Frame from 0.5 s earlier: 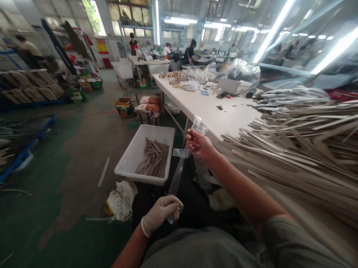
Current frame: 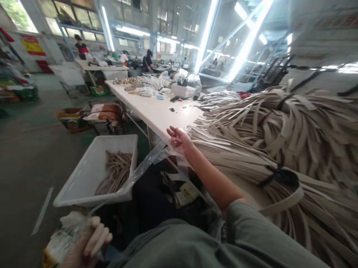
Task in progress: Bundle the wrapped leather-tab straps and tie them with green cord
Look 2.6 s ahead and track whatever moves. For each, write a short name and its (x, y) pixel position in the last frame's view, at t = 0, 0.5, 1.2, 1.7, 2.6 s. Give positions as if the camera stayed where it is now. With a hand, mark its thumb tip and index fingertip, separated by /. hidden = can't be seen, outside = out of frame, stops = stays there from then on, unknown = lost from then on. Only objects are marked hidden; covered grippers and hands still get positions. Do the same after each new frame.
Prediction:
clear plastic strip: (140, 171) (178, 161) (143, 175) (134, 184) (130, 206)
left hand: (96, 219)/(97, 229) (135, 183)/(147, 179) (88, 181)/(94, 178) (53, 203)/(66, 197) (119, 193)/(123, 182)
right hand: (176, 128)/(172, 128) (182, 142)/(179, 140) (153, 181)/(150, 185) (171, 176)/(172, 181) (135, 208)/(139, 214)

